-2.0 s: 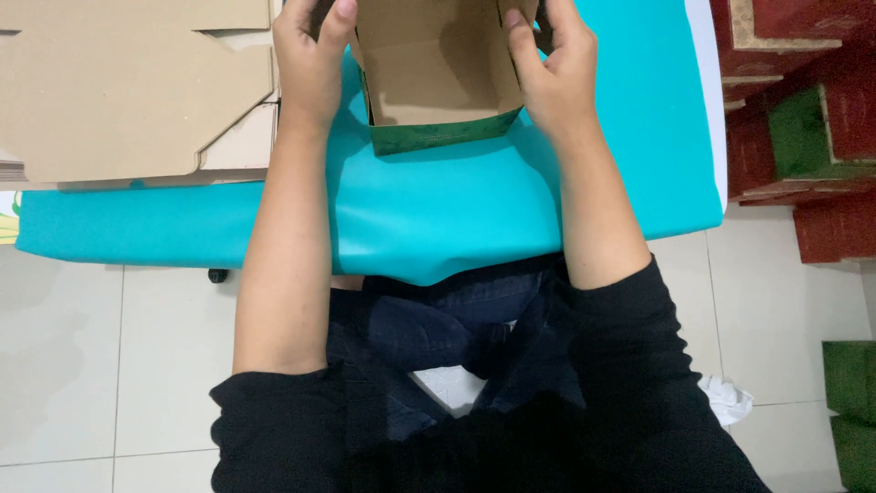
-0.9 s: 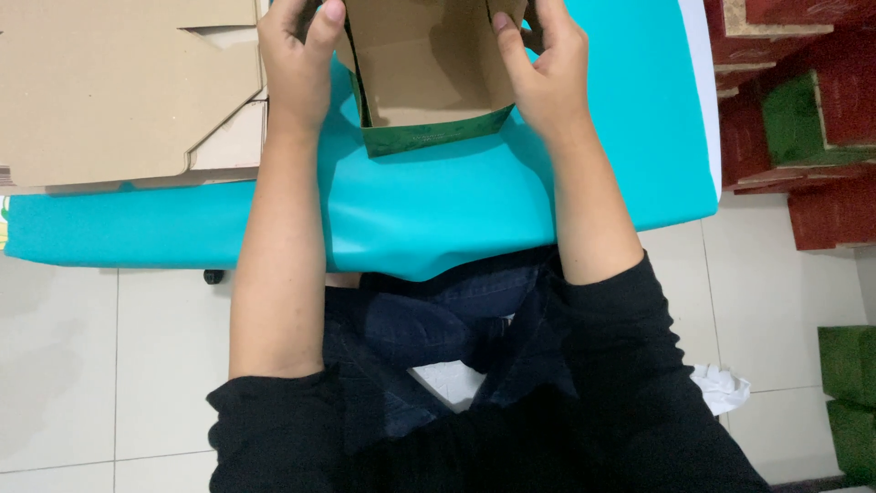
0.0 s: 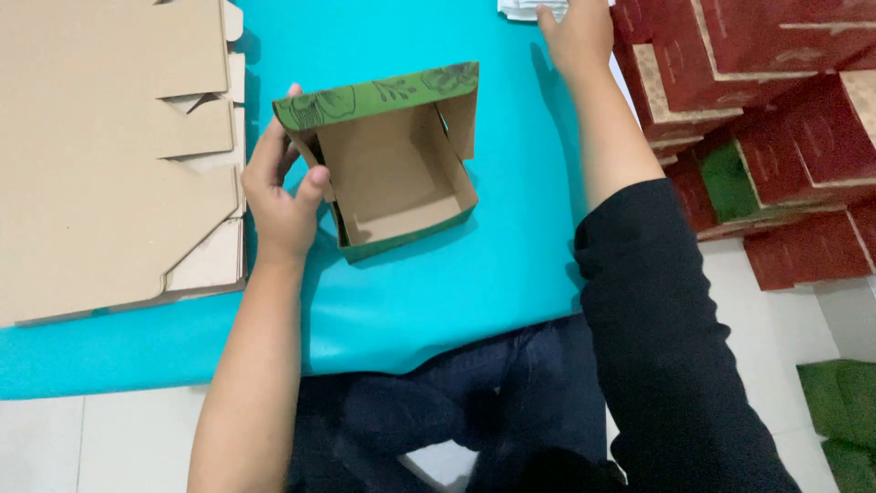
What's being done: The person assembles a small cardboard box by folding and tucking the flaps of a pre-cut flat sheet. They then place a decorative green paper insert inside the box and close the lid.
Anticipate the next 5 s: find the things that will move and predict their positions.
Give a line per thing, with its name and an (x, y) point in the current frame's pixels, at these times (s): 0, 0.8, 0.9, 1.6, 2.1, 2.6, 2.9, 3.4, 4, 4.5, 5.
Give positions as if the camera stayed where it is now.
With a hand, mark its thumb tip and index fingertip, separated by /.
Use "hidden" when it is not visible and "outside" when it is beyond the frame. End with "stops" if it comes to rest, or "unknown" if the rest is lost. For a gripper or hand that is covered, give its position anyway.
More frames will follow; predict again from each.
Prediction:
green and tan floral cardboard box: (390, 162) (389, 164) (386, 168) (378, 180) (415, 177) (422, 195) (426, 207) (429, 203) (428, 205) (422, 197) (423, 196)
white paper sheet: hidden hidden outside (355, 214) (414, 241) (414, 241) (414, 241) (414, 241) hidden hidden hidden
left hand: (320, 173)/(295, 97) (329, 172)/(295, 101) (327, 177)/(292, 101) (315, 182)/(277, 103) (345, 163)/(320, 94) (350, 189)/(332, 112) (352, 201)/(338, 129) (378, 245)/(353, 158) (371, 240)/(386, 209) (350, 229)/(351, 220) (357, 237)/(354, 229)

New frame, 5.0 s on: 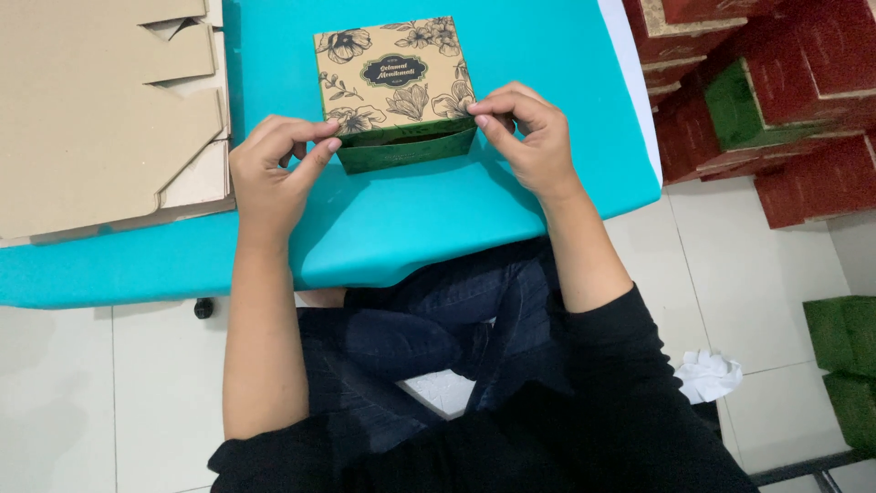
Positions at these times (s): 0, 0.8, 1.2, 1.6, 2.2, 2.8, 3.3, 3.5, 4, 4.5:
left hand: (336, 137)/(332, 128) (334, 137)/(336, 133) (339, 144)/(341, 139) (350, 145)/(344, 140) (353, 143)/(344, 127) (346, 143)/(335, 136) (351, 135)/(323, 122) (346, 134)/(321, 115) (323, 127)/(295, 83) (335, 125)/(322, 123)
right hand: (479, 116)/(472, 110) (483, 112)/(468, 108) (482, 113)/(466, 110) (462, 130)/(463, 111) (463, 124)/(458, 98) (470, 122)/(472, 117) stops

